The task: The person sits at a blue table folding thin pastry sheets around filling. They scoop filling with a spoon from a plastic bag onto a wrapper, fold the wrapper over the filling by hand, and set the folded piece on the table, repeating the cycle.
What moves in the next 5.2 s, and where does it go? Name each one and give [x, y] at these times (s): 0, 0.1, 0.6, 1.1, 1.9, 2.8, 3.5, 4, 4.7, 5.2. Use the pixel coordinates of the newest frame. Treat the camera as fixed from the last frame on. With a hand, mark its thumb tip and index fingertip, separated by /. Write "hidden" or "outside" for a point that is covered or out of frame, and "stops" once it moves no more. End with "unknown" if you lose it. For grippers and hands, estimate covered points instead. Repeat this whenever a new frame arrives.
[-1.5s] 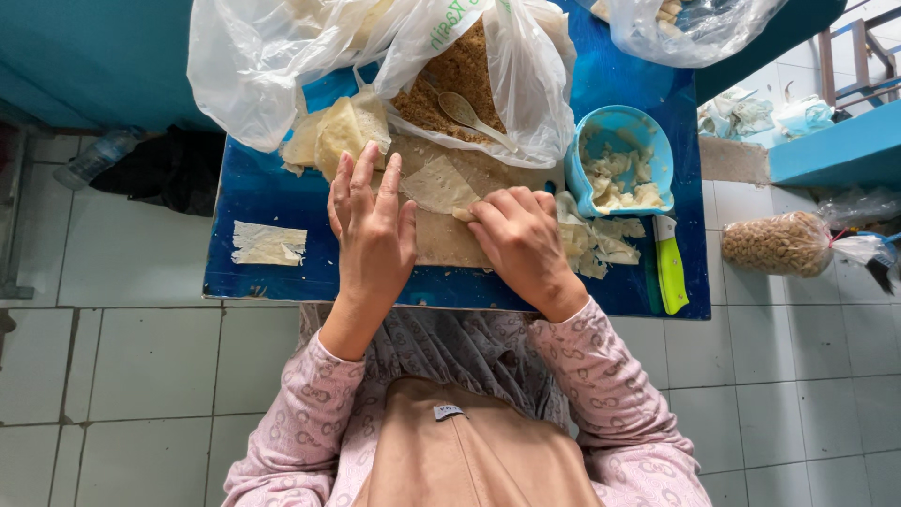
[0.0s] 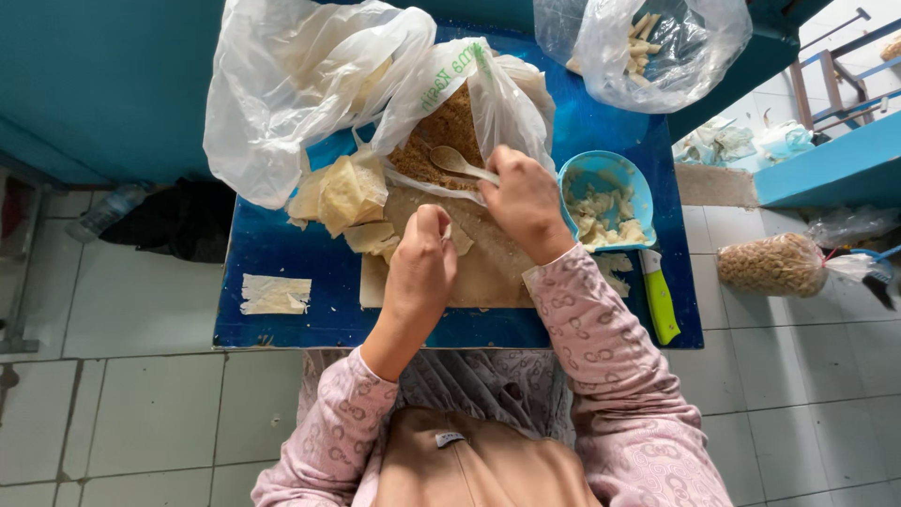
white plastic spoon: [456, 163] [456, 162] [452, 151] [461, 226] [451, 166] stops
thin pastry wrapper: [456, 237] [463, 226] [437, 244] [429, 246] [439, 244] [431, 243] [430, 242] [431, 242] [429, 235] [425, 233]
left hand: [449, 238]/[443, 223] [455, 236]/[448, 218] [423, 250]/[407, 210] [407, 254]/[394, 223] [427, 248]/[419, 226] [427, 256]/[427, 241] [423, 257]/[423, 246] [425, 260]/[416, 238] [430, 248]/[421, 248] [421, 262]/[416, 254]
right hand: [481, 185]/[491, 170] [478, 180]/[485, 159] [481, 139]/[470, 143] [509, 216]/[495, 216] [461, 228]/[468, 222] [448, 250]/[443, 244] [452, 267]/[445, 256] [445, 256]/[447, 251] [442, 244]/[448, 242] [442, 255]/[441, 248]

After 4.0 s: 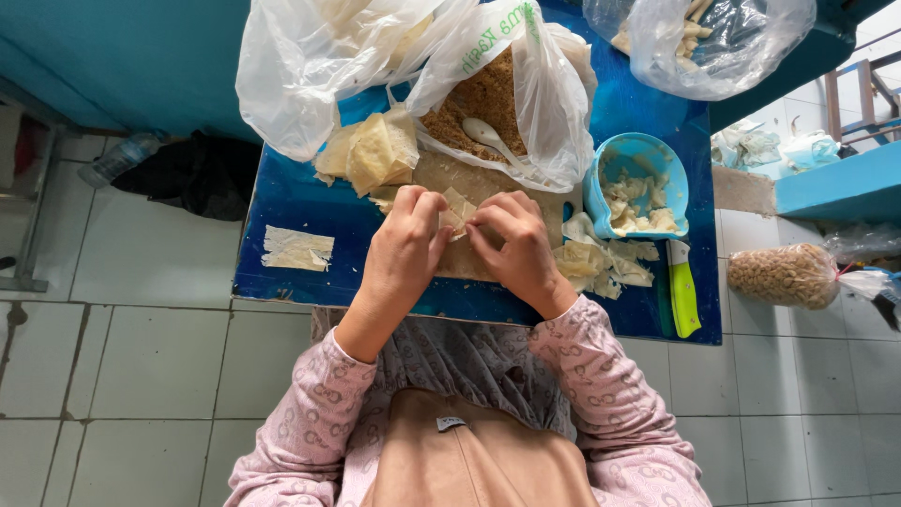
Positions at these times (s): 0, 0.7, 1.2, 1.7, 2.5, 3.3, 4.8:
thin pastry wrapper: [458, 213] [455, 206] [452, 203] [455, 213] [444, 229] hidden hidden
left hand: [448, 231]/[442, 207] [454, 220]/[445, 218] [445, 232]/[441, 223] [445, 221]/[442, 220] [432, 229]/[430, 204] [427, 245]/[435, 205] [373, 219]/[347, 176]
right hand: [469, 229]/[472, 224] [466, 217]/[473, 215] [465, 228]/[466, 220] [464, 222]/[460, 219] [456, 245]/[451, 231] [460, 241]/[452, 214] [381, 167]/[377, 147]

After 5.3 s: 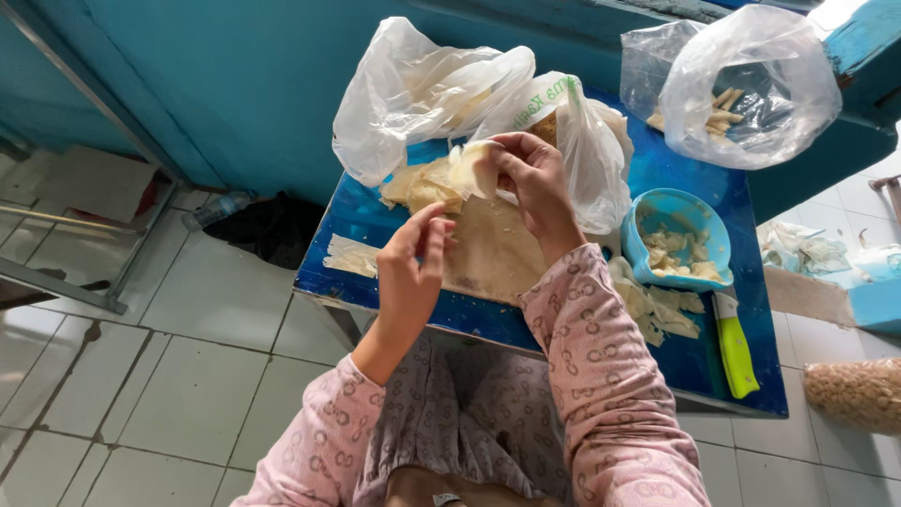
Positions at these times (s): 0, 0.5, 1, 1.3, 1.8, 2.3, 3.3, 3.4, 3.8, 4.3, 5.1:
thin pastry wrapper: [473, 169] [482, 213] [496, 227] stops
thin pastry wrapper: hidden hidden hidden hidden [447, 183] [441, 183] [504, 189] [514, 206] [520, 305] [507, 234] hidden
thin pastry wrapper: hidden hidden hidden hidden [433, 189] [427, 190] [425, 214] [456, 231] [491, 304] [488, 214] [489, 222]
left hand: [439, 227]/[440, 201] [474, 210]/[472, 194] [479, 219]/[473, 220] [476, 210]/[469, 193] [428, 192]/[424, 171] [404, 164]/[408, 169] [422, 210]/[435, 193] [455, 218]/[472, 212] [509, 310]/[500, 298] [495, 219]/[483, 212] [457, 192]/[488, 193]
right hand: [494, 146]/[487, 141] [518, 194]/[503, 197] [503, 213]/[503, 206] [503, 209]/[510, 193] [463, 158]/[466, 161] [459, 162]/[458, 157] [543, 182]/[539, 181] [540, 199]/[545, 198] [528, 297]/[540, 272] [520, 220]/[522, 215] [509, 220]/[517, 215]

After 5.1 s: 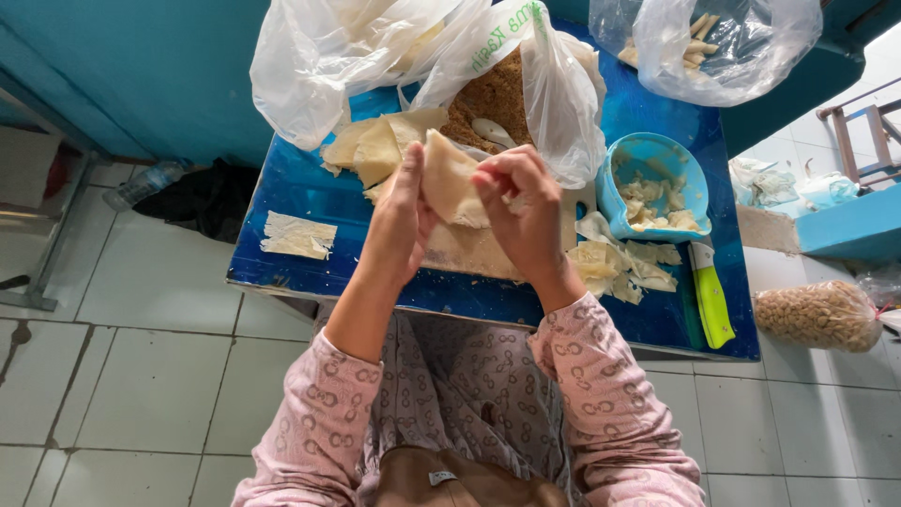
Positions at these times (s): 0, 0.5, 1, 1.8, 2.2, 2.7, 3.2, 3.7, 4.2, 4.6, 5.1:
thin pastry wrapper: [450, 180] [470, 184] [486, 164] [467, 210] stops
thin pastry wrapper: hidden hidden hidden hidden hidden [470, 205] [494, 234] [466, 274] [477, 236] [464, 234] [464, 234]
thin pastry wrapper: hidden hidden hidden hidden hidden hidden hidden hidden hidden [407, 135] [444, 204]
left hand: [411, 148]/[447, 146] [450, 177]/[469, 158] [487, 191]/[480, 184] [452, 209]/[446, 209] [453, 205]/[439, 200] [447, 196]/[439, 144] [485, 264]/[476, 227] [454, 266]/[461, 254] [463, 231]/[460, 213] [426, 228]/[424, 217] [428, 222]/[445, 207]
right hand: [473, 177]/[481, 171] [487, 178]/[480, 181] [523, 171]/[524, 150] [489, 211]/[489, 197] [488, 222]/[489, 209] [479, 204]/[482, 199] [487, 241]/[492, 232] [480, 272]/[476, 259] [492, 235]/[498, 235] [434, 161]/[414, 137] [448, 260]/[436, 223]

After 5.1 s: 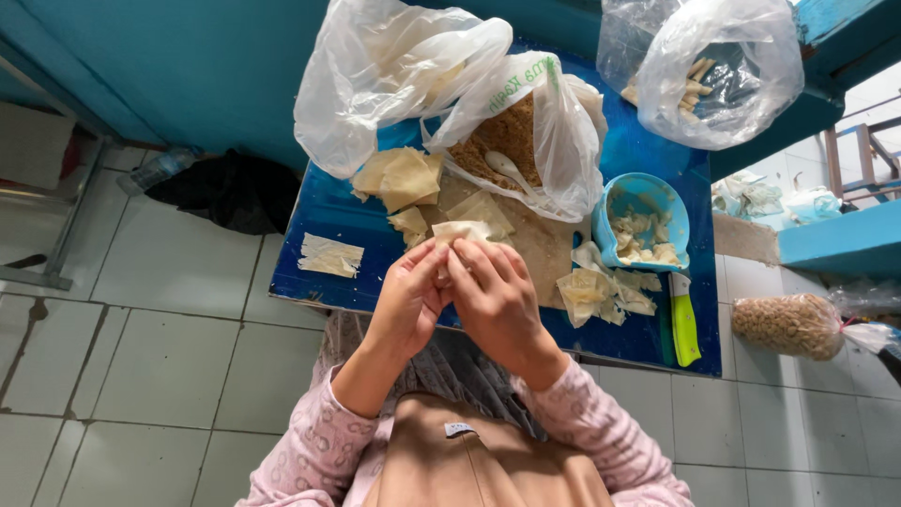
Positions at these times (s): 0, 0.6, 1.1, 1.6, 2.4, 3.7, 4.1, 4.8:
thin pastry wrapper: [459, 234] [478, 266] stops
thin pastry wrapper: hidden [521, 272] [489, 305] [481, 278] stops
left hand: [442, 244]/[457, 229] [470, 299]/[478, 274] [468, 310]/[477, 298] [453, 281]/[448, 256] [444, 282]/[444, 261] stops
right hand: [459, 282]/[452, 252] [507, 292]/[513, 282] [496, 298]/[497, 289] [496, 281]/[504, 272] [641, 252]/[642, 243] [625, 275]/[623, 268] [615, 282]/[616, 269] [617, 283]/[622, 270]

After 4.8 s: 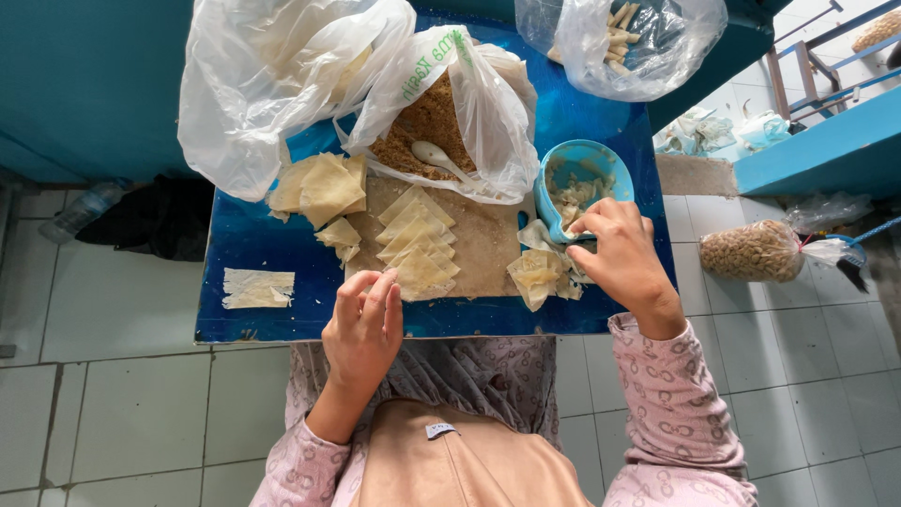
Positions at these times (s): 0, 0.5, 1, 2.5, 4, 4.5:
left hand: [395, 286]/[391, 268] [397, 284]/[391, 268] [406, 284]/[403, 267] [397, 303]/[400, 256] [397, 235]/[393, 214] [395, 235]/[391, 215]
right hand: [573, 251]/[575, 237] [576, 248]/[575, 233] [465, 266]/[422, 240] [463, 240]/[406, 215] [594, 273]/[576, 216] [609, 262]/[600, 226]

